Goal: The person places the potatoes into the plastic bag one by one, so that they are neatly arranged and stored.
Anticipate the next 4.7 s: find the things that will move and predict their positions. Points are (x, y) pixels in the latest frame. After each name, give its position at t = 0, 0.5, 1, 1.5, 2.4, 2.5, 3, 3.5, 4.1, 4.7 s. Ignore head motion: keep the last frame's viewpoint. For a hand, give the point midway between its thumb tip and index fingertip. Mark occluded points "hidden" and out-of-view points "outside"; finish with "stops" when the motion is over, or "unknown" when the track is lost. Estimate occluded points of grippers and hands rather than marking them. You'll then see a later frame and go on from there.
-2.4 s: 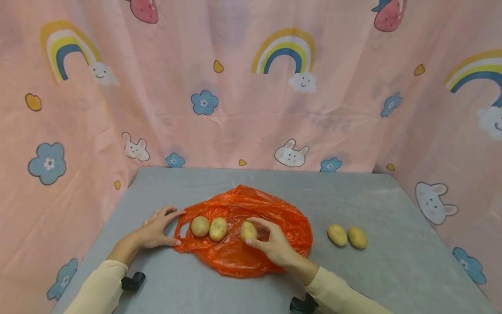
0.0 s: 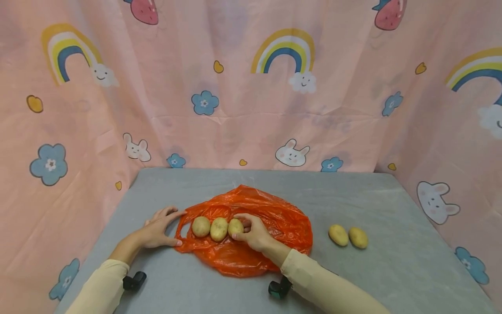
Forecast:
right hand: (240, 225) (240, 226) (240, 227) (240, 225) (251, 216) (253, 215) (268, 216) (288, 215) (313, 211) (331, 214)

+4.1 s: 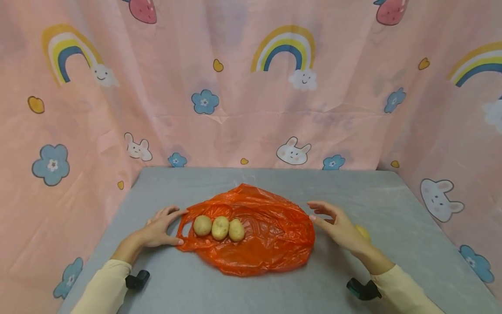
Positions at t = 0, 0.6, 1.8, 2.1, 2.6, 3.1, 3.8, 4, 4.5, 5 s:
yellow potato: (340, 233) (340, 233) (340, 233) (340, 232) (340, 231) (340, 225) (336, 216) (332, 215) (321, 211) (303, 213)
right hand: (314, 210) (332, 213) (343, 230) (343, 231) (343, 229) (343, 223) (339, 215) (336, 214) (325, 210) (306, 211)

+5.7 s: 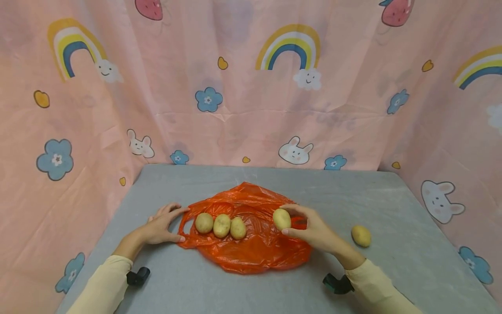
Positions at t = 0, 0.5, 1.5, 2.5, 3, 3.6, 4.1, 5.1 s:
yellow potato: (282, 220) (266, 223) (255, 224) stops
right hand: (286, 218) (271, 222) (260, 221) (260, 221) (268, 217) (285, 216) (308, 210) (354, 211)

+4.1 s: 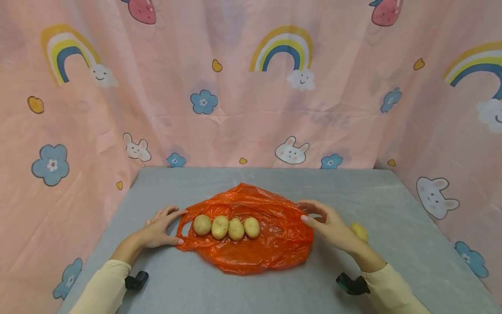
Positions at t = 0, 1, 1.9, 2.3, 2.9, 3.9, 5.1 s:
yellow potato: (359, 232) (359, 232) (358, 233) (358, 233) (357, 231) (325, 213) (273, 220)
right hand: (305, 209) (351, 208) (361, 226) (361, 231) (360, 229) (328, 211) (277, 220)

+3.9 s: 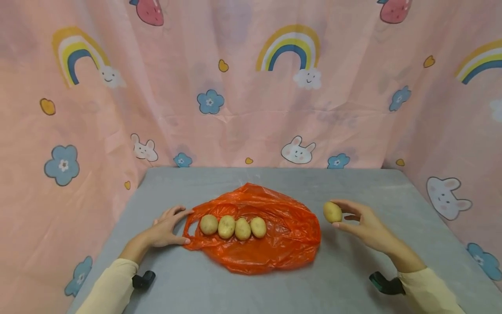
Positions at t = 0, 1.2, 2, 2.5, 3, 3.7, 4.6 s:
yellow potato: (333, 213) (279, 220) (275, 224) stops
right hand: (336, 211) (284, 220) (281, 223) (280, 225) stops

